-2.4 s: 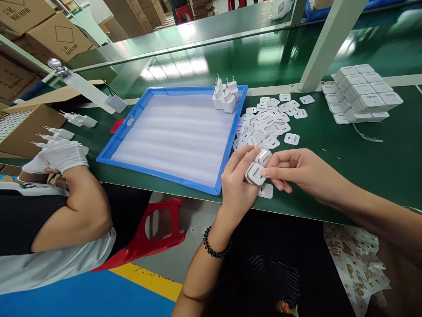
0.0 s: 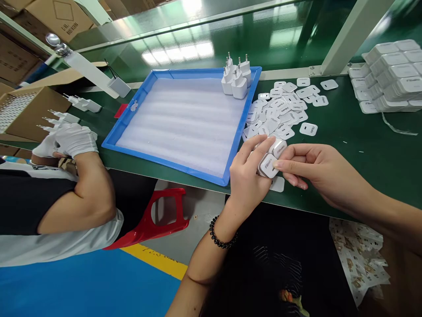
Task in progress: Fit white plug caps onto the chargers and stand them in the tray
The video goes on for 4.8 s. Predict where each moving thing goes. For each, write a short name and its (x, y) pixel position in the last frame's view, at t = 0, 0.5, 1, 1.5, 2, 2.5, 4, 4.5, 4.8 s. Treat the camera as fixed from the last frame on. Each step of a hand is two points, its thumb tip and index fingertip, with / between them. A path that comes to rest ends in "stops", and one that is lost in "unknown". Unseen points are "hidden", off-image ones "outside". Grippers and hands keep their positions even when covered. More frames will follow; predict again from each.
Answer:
pair of white chargers: (272, 158) (271, 159) (272, 159) (272, 161) (278, 164) (276, 165) (282, 169) (278, 162) (234, 116)
left hand: (273, 157)/(277, 142) (279, 158)/(278, 142) (287, 166)/(282, 147) (296, 175)/(284, 151) (297, 172)/(288, 151) (297, 173)/(290, 150) (285, 172)/(292, 155) (298, 179)/(286, 152) (242, 109)/(242, 115)
right hand: (269, 161)/(285, 174) (268, 166)/(292, 178) (272, 164)/(285, 149) (272, 164)/(267, 148) (260, 181)/(269, 151) (262, 184)/(268, 151) (264, 180)/(269, 158) (271, 160)/(263, 141) (324, 105)/(297, 115)

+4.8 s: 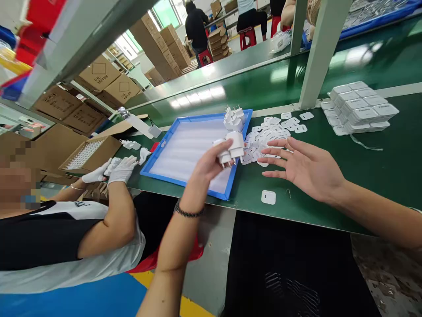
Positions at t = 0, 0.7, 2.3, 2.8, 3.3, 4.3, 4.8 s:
pair of white chargers: (229, 148) (227, 124) stops
left hand: (236, 143)/(238, 146) (221, 115)/(232, 130) unknown
right hand: (281, 139)/(269, 145) (265, 153)/(263, 159) (260, 164)/(258, 167) (261, 161)/(261, 164) (343, 122)/(347, 113) unknown

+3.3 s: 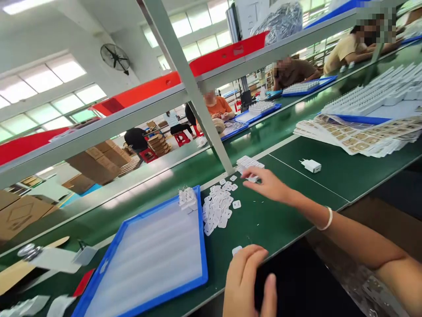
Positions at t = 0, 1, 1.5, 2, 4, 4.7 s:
left hand: (264, 273)/(264, 249) (233, 225)/(211, 223) (238, 224)/(216, 218) (240, 224)/(215, 216) unknown

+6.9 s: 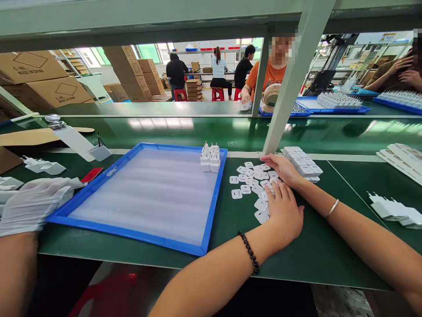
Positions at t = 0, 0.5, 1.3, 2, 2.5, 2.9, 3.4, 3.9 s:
pile of white plug caps: (258, 185) (262, 188) (260, 186) (262, 187) (263, 187) (266, 190) (259, 182) (259, 182)
left hand: (302, 205)/(287, 185) (318, 217)/(307, 196) (323, 218)/(303, 192) (306, 199)/(291, 179) (312, 207)/(298, 184) (348, 239)/(321, 196) (331, 225)/(320, 199) (325, 219)/(315, 196)
right hand: (267, 152)/(261, 160) (260, 161)/(254, 161) (283, 170)/(279, 173) (287, 170)/(281, 173) (286, 171)/(281, 175) (291, 168)/(285, 171) (333, 153)/(324, 151) (400, 210)/(395, 198)

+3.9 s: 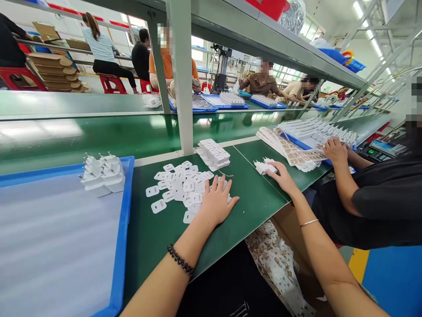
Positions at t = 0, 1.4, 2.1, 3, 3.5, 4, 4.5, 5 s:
pair of white chargers: (266, 167) (264, 167) (228, 174) (174, 167) (192, 166) (207, 171) (201, 168) (202, 169)
white plug cap: hidden hidden hidden (212, 175) (211, 159) (216, 152) (218, 150) (210, 163)
left hand: (238, 197)/(230, 182) (237, 197)/(231, 182) (230, 184)/(237, 163) (187, 162)/(175, 157) (204, 167)/(195, 155) (221, 176)/(217, 161) (210, 169)/(208, 155) (210, 168)/(210, 157)
right hand: (269, 172)/(267, 166) (267, 175)/(269, 161) (237, 183)/(235, 164) (210, 184)/(207, 178) (208, 164)/(216, 160) (214, 157)/(220, 156) (215, 154)/(220, 151) (210, 164)/(202, 158)

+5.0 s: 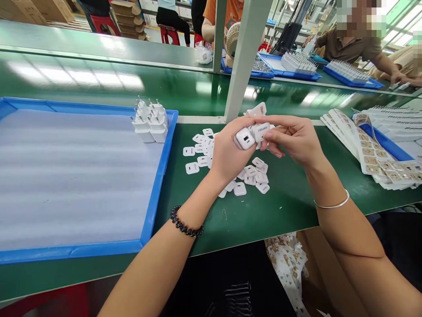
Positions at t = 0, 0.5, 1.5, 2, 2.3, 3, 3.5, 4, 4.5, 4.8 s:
white plug cap: hidden hidden hidden hidden hidden hidden hidden (272, 115) (256, 141) (254, 142)
left hand: (258, 139)/(264, 123) (260, 139)/(264, 124) (261, 141)/(265, 125) (264, 143)/(264, 125) (262, 144)/(265, 126) (261, 147)/(263, 125) (266, 150)/(270, 126) (269, 150)/(274, 130) (268, 145)/(269, 137) (267, 143)/(264, 152)
right hand: (262, 134)/(254, 122) (261, 134)/(253, 121) (257, 137)/(265, 122) (257, 136)/(266, 123) (257, 136)/(268, 127) (259, 135)/(266, 125) (257, 143)/(274, 121) (270, 116)/(276, 118) (256, 141)/(254, 138) (252, 142)/(249, 137)

